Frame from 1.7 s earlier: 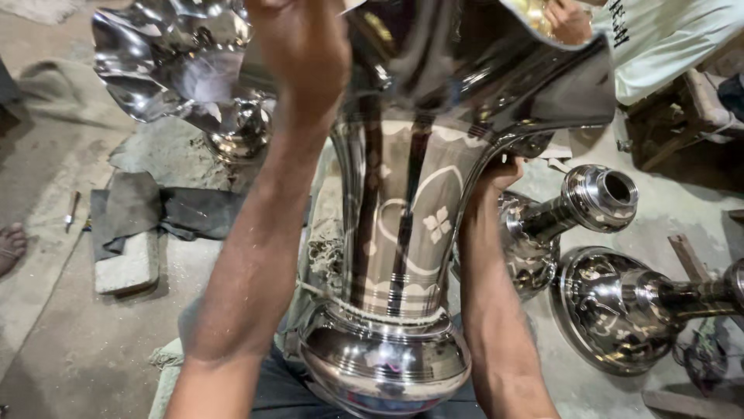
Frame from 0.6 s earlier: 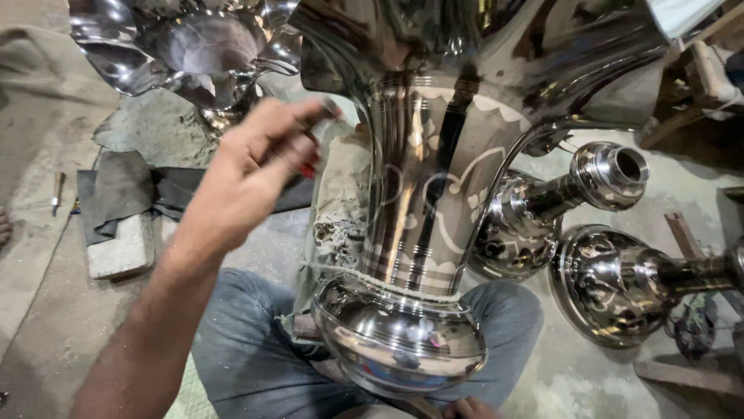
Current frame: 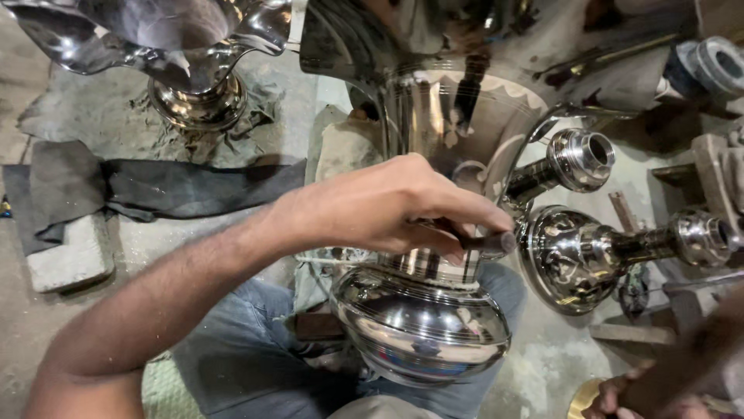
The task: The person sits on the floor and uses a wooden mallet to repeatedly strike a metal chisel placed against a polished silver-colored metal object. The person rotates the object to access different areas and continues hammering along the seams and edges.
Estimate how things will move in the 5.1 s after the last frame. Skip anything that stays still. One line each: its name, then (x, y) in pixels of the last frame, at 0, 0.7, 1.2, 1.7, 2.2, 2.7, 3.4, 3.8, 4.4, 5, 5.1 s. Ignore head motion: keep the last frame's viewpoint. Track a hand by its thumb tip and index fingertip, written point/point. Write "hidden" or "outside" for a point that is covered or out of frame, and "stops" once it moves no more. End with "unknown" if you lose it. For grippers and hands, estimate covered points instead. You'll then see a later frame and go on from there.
small metal chisel: (479, 241) (492, 273) (479, 267) (468, 252) (417, 221) (434, 208) (504, 242) (503, 269) (502, 266) (497, 259) (496, 258)
wooden stick mallet: (692, 355) (721, 380) (661, 348) (631, 301) (564, 245) (549, 176) (619, 233) (602, 289) (589, 295) (565, 286) (623, 279)
left hand: (458, 255)/(515, 225) (466, 245)/(524, 258) (454, 271)/(518, 259) (444, 262)/(496, 239) (429, 246)/(468, 210) (421, 239)/(438, 212) (474, 249)/(532, 233) (480, 270)/(535, 263) (474, 269)/(531, 261) (469, 263)/(517, 251) (467, 259)/(514, 252)
right hand: (618, 409)/(624, 387) (632, 349)/(654, 348) (628, 332)/(652, 314) (620, 316)/(642, 279) (619, 292)/(615, 229) (594, 260)/(578, 179) (560, 279)/(573, 266) (535, 297)/(542, 301) (531, 286)/(546, 287) (538, 287)/(553, 283) (543, 287)/(559, 280)

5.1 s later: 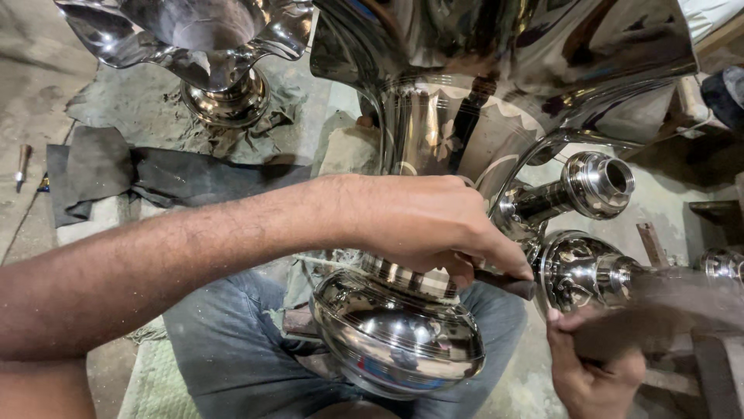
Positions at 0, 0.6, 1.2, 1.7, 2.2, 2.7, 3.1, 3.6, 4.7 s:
small metal chisel: (500, 282) (503, 266) (504, 274) (499, 266) (486, 265) (485, 256) (374, 230) (383, 235) (384, 237)
wooden stick mallet: (645, 320) (678, 333) (683, 332) (600, 284) (562, 263) (650, 272) (641, 174) (567, 172) (398, 197)
left hand: (469, 280)/(520, 278) (479, 277)/(535, 252) (473, 268)/(539, 264) (473, 276)/(525, 255) (462, 277)/(514, 247) (453, 269)/(501, 240) (397, 242)/(386, 211) (403, 250)/(399, 229) (406, 251)/(403, 236)
right hand: (554, 318)/(573, 313) (603, 336)/(626, 332) (593, 344)/(616, 323) (580, 332)/(613, 291) (581, 316)/(608, 271) (579, 303)/(614, 241) (617, 281)/(631, 249) (623, 232)/(606, 171) (559, 243)/(464, 159)

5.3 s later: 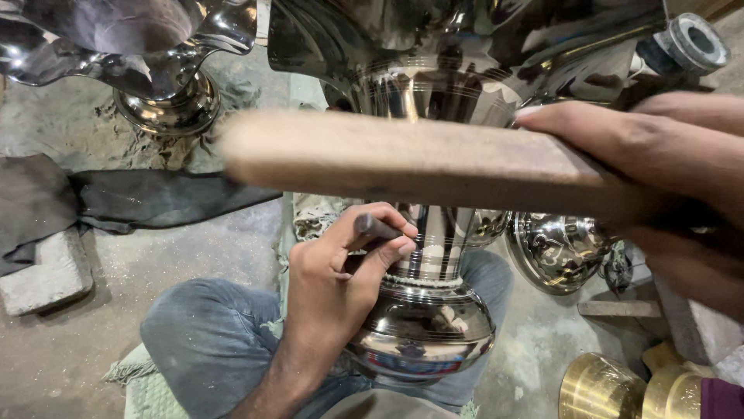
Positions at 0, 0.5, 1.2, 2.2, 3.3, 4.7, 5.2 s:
small metal chisel: (381, 229) (377, 232) (380, 231) (389, 223) (397, 245) hidden hidden
wooden stick mallet: (448, 166) (420, 155) (444, 166) (405, 148) (504, 204) (446, 232) (464, 224)
left hand: (401, 245)/(397, 226) (398, 245)/(397, 227) (399, 240)/(395, 228) (409, 245)/(400, 232) (430, 248)/(417, 228) (420, 259)/(415, 231) (430, 260)/(429, 233)
right hand: (624, 213)/(546, 113) (598, 208)/(538, 139) (556, 193)/(504, 119) (566, 215)/(502, 143) (601, 239)/(593, 181) (577, 224)/(580, 200) (569, 215)/(580, 198)

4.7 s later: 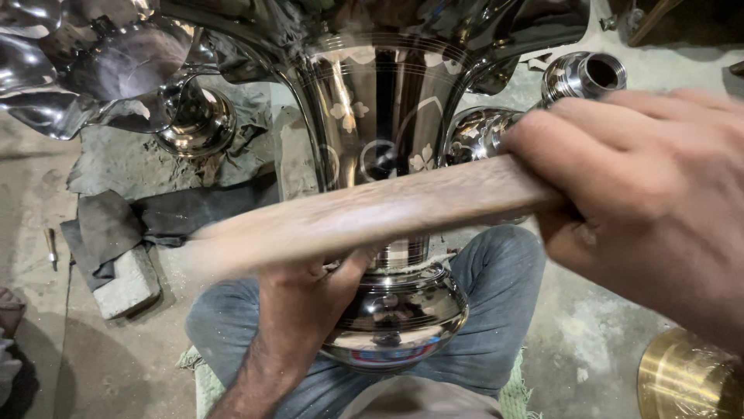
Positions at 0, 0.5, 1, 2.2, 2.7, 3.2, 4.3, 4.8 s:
small metal chisel: hidden hidden hidden (410, 220) (393, 231) hidden hidden hidden
wooden stick mallet: (389, 213) (415, 201) (410, 203) (507, 167) (480, 188) (429, 207) (419, 189) (473, 186)
left hand: (376, 242)/(365, 215) (385, 243)/(378, 216) (387, 241)/(375, 221) (418, 231)/(413, 201) (400, 238)/(397, 226) (389, 243)/(380, 233) (411, 241)/(413, 226) (416, 219)/(413, 200)
right hand: (536, 183)/(530, 155) (531, 175)/(538, 153) (555, 188)/(554, 158) (584, 227)/(580, 141) (583, 226)/(578, 149) (562, 217)/(538, 161) (539, 205)/(524, 155) (568, 214)/(563, 164)

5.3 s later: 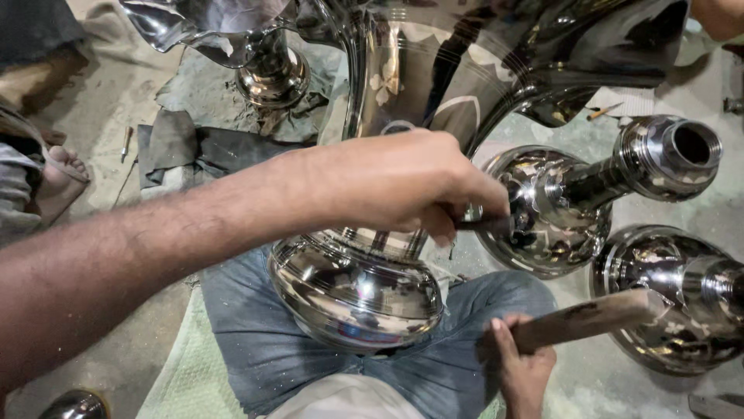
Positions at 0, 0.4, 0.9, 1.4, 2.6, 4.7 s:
small metal chisel: (479, 225) (476, 249) (473, 254) (473, 247) (461, 224) hidden
wooden stick mallet: (575, 324) (552, 308) (512, 293) (541, 307) (556, 261) hidden
left hand: (452, 227)/(504, 218) (448, 254)/(514, 249) (447, 255)/(501, 250) (446, 248)/(497, 247) (433, 241)/(483, 212) unknown
right hand: (499, 324)/(511, 318) (478, 329)/(489, 329) (463, 312)/(473, 316) (481, 313)/(495, 309) (532, 299)/(549, 296) (570, 63)/(548, 38)

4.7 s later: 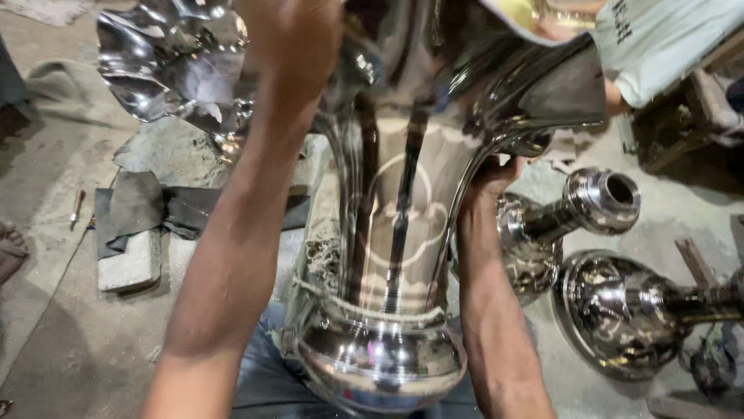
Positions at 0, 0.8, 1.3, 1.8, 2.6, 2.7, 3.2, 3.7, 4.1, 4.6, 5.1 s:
large polished silver flared vase: (409, 157) (430, 165) stops
small metal chisel: hidden hidden (474, 234) (492, 305) (490, 312) (489, 310) (488, 302) (488, 293) (485, 289) (479, 284) (469, 277)
wooden stick mallet: hidden outside outside (597, 376) (582, 360) (538, 334) (560, 343) (583, 347) (543, 334) (545, 339) (472, 317)
right hand: (526, 130)/(505, 107) (489, 264)/(489, 257) outside/(468, 414) (528, 412)/(540, 386) (508, 371)/(522, 356) (504, 367)/(520, 353) (507, 358)/(526, 350) (522, 336)/(540, 330) (534, 334)/(546, 327) (536, 320)/(550, 309) (543, 326)/(562, 308)

